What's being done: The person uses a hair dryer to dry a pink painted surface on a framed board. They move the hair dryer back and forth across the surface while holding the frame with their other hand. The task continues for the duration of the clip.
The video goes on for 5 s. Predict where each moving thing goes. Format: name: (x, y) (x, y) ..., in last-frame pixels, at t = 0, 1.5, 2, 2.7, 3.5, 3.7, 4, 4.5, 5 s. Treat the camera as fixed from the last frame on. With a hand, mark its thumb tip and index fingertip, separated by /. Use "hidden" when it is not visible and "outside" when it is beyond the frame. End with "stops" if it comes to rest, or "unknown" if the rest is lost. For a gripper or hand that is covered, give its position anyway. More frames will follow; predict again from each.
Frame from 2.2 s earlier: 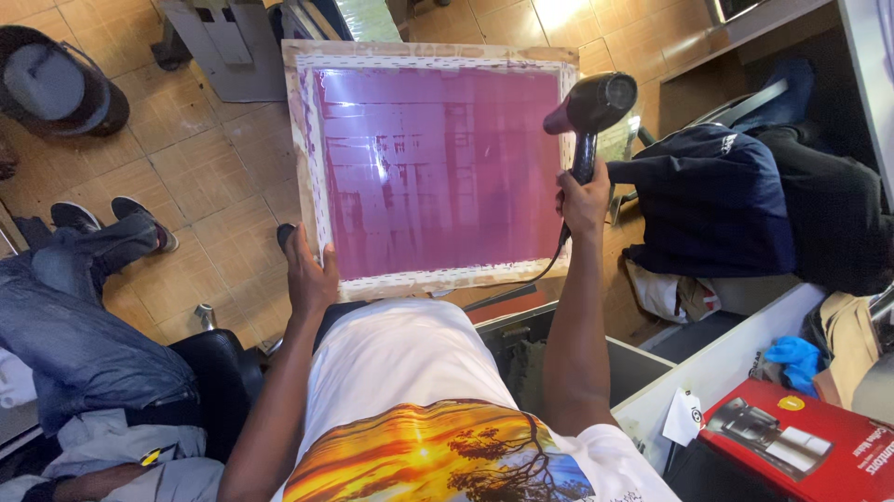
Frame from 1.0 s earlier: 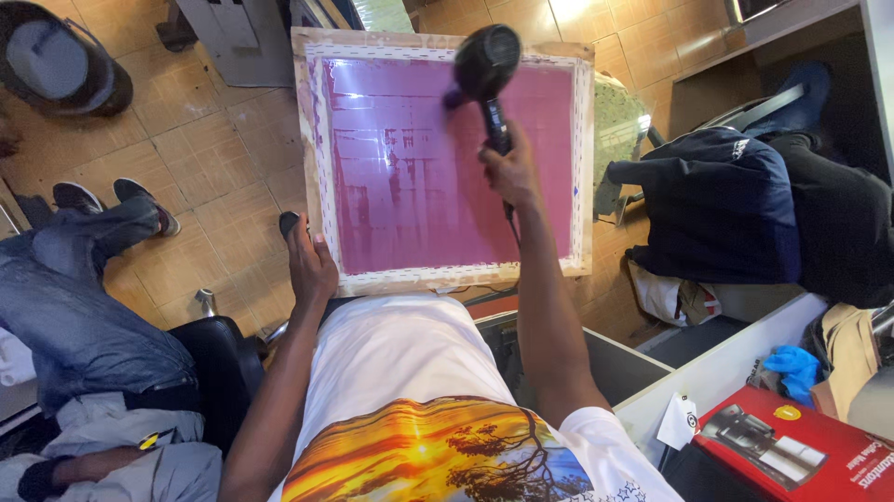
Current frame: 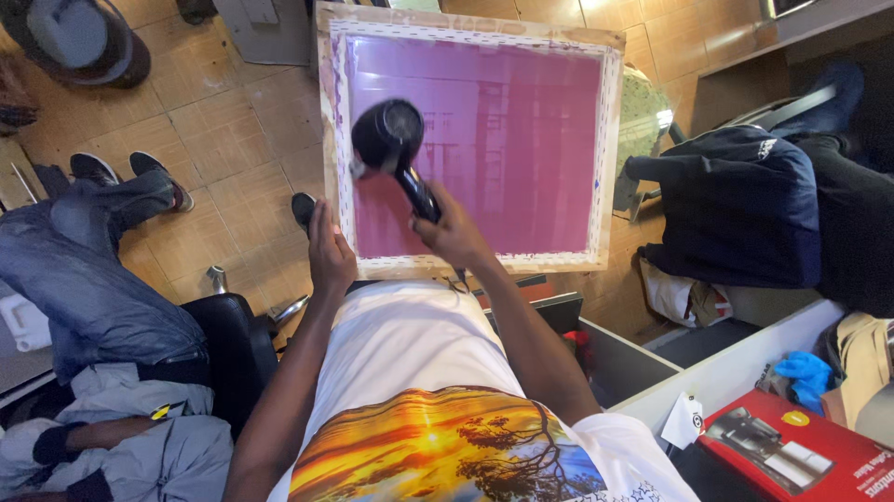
black hair dryer: (393, 148) (457, 127) (435, 120) (580, 201) (622, 186) (625, 168) (625, 134) (630, 71) (587, 43)
left hand: (336, 227)/(329, 202) (353, 215)/(357, 182) (358, 213)/(359, 183) (364, 204)/(360, 179) (358, 205)/(348, 181) stops
right hand: (411, 229)/(413, 196) (452, 201)/(462, 180) (437, 196)/(448, 169) (548, 264)/(555, 254) (583, 238)/(594, 237) (583, 222)/(595, 218) (581, 190)/(597, 187) (590, 133)/(607, 126) (558, 114)/(571, 101)

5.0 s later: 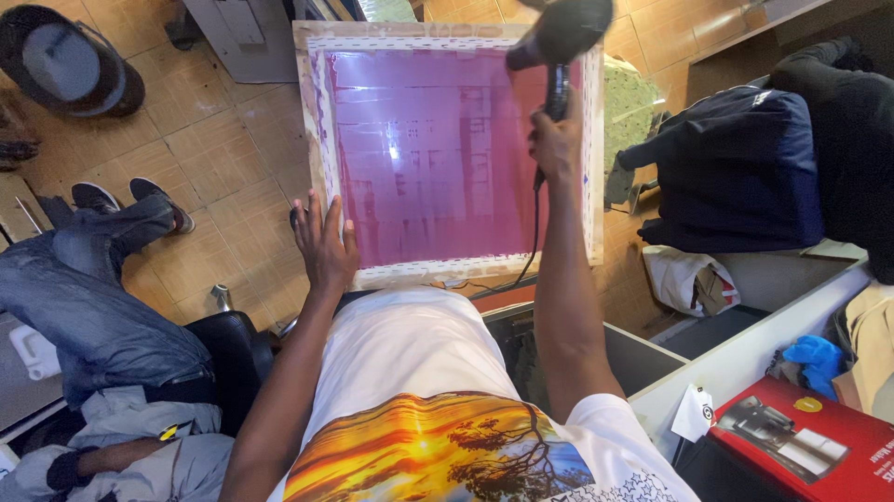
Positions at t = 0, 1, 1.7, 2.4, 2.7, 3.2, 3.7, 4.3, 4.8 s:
black hair dryer: (560, 45) (522, 137) (519, 178) (591, 231) (564, 244) (633, 244) (615, 204) (626, 141) (615, 62)
left hand: (348, 223)/(338, 198) (366, 222)/(342, 197) (401, 231)/(382, 204) (427, 245)/(415, 216) (430, 248)/(418, 219) (396, 247)/(379, 218) (388, 233)/(366, 205) (362, 230)/(336, 206) (356, 233)/(331, 208)
right hand: (537, 116)/(549, 103) (505, 204)/(515, 184) (502, 243)/(511, 221) (557, 285)/(563, 277) (544, 306)/(553, 292) (590, 293)/(602, 285) (577, 259)/(590, 251) (589, 199)/(601, 187) (581, 127)/(593, 118)

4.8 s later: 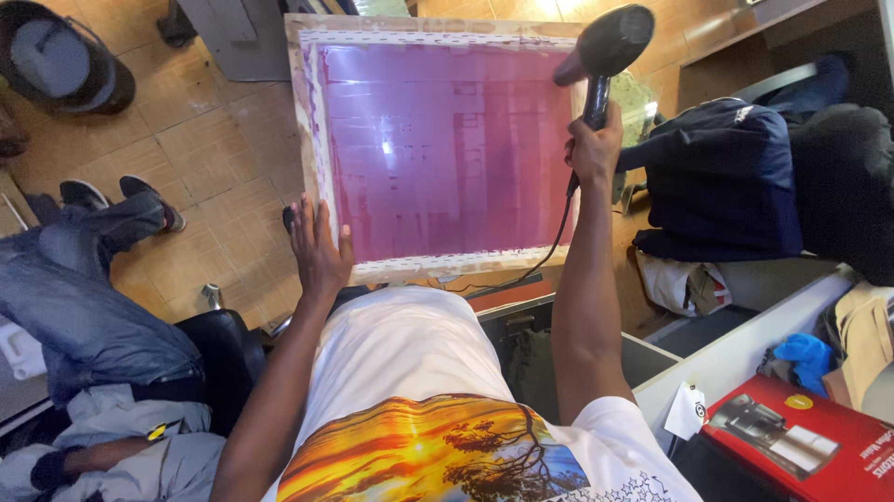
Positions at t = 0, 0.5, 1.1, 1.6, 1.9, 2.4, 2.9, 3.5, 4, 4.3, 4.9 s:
black hair dryer: (605, 57) (517, 32) (369, 16) (354, 61) (364, 132) (394, 206) (495, 201) (587, 219) (615, 213) (613, 179) (607, 68)
left hand: (347, 227)/(322, 203) (334, 230)/(300, 208) (325, 222)/(309, 198) (330, 216)/(322, 190) (336, 218)/(331, 190) (340, 230)/(336, 196) (357, 212)/(358, 187) (362, 208)/(355, 181) (366, 211)/(355, 183) (365, 215)/(352, 188) (367, 220)/(352, 194)
right hand: (572, 122)/(584, 113) (504, 109)/(515, 78) (385, 104)/(388, 77) (374, 146)/(374, 124) (387, 203)/(392, 194) (413, 272)/(417, 263) (482, 266)/(486, 253) (553, 260)/(566, 261) (581, 257)/(585, 260) (578, 225)/(585, 228) (573, 121)/(585, 126)

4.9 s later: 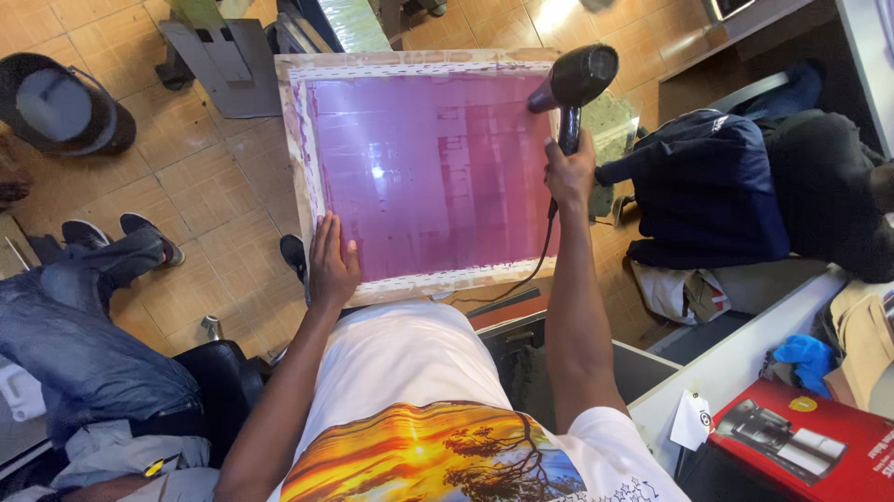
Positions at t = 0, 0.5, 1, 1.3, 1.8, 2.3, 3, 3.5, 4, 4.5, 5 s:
black hair dryer: (576, 88) (508, 54) (373, 61) (334, 61) (328, 115) (357, 217) (441, 238) (525, 244) (508, 226) (487, 189) (478, 124)
left hand: (354, 242)/(339, 218) (345, 245)/(330, 222) (335, 242)/(325, 221) (335, 243)/(324, 222) (329, 250)/(326, 222) (327, 249)/(326, 219) (348, 238)/(350, 215) (347, 237)/(348, 215) (351, 236)/(345, 216) stops
right hand: (548, 138)/(560, 142) (493, 117)/(511, 103) (380, 132)/(393, 111) (348, 136)/(362, 107) (352, 186)/(361, 155) (385, 279)/(386, 246) (443, 303)/(449, 276) (508, 301)/(513, 293) (494, 288)/(503, 273) (476, 251)/(486, 235) (469, 191)/(477, 174)

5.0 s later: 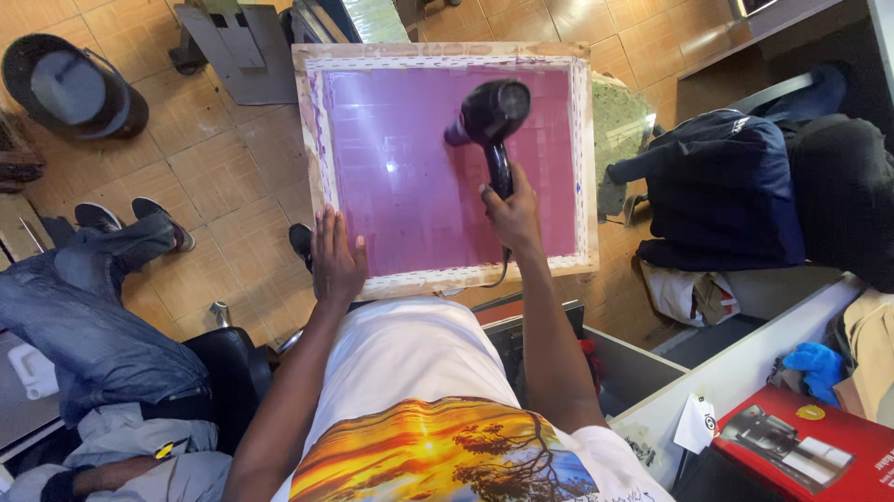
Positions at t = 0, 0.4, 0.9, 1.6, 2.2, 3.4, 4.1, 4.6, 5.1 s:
black hair dryer: (492, 123) (482, 140) (441, 177) (456, 206) (609, 249) (601, 179) (605, 115) (611, 67) (605, 51)
left hand: (361, 237)/(341, 215) (362, 238)/(338, 215) (368, 239)/(345, 213) (378, 243)/(356, 216) (375, 235)/(352, 205) (370, 238)/(342, 212) stops
right hand: (480, 190)/(489, 173) (474, 207)/(486, 184) (444, 244)/(454, 218) (456, 270)/(464, 242) (571, 292)/(578, 295) (573, 229)/(579, 226) (580, 169)/(589, 164) (581, 123)/(592, 120) (577, 107)/(587, 102)

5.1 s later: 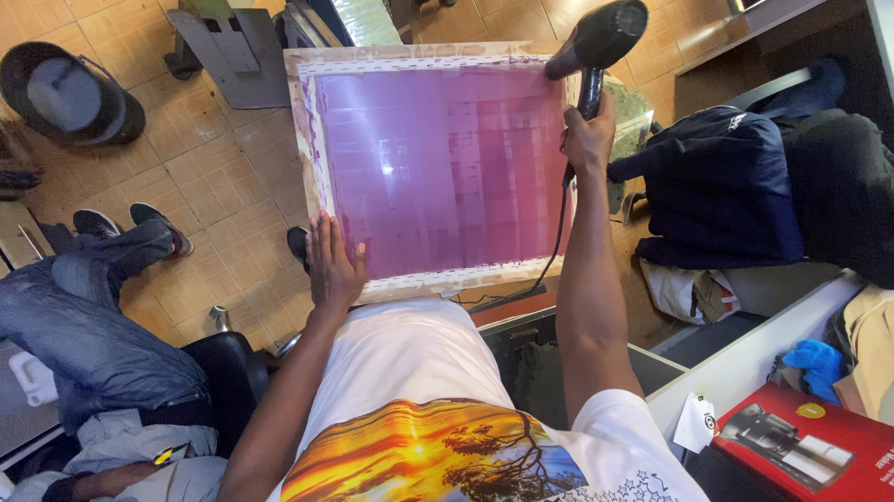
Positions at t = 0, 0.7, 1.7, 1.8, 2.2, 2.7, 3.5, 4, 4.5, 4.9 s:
black hair dryer: (598, 50) (565, 97) (560, 166) (570, 174) (569, 213) (538, 240) (583, 262) (610, 240) (607, 186) (603, 127)
right hand: (571, 108)/(581, 102) (541, 156)/(550, 149) (535, 223)/(543, 214) (542, 229)/(551, 222) (543, 267)/(549, 263) (519, 297)/(525, 287) (550, 315)/(556, 309) (576, 288)/(580, 289) (577, 240)/(585, 234) (575, 184)/(583, 181)

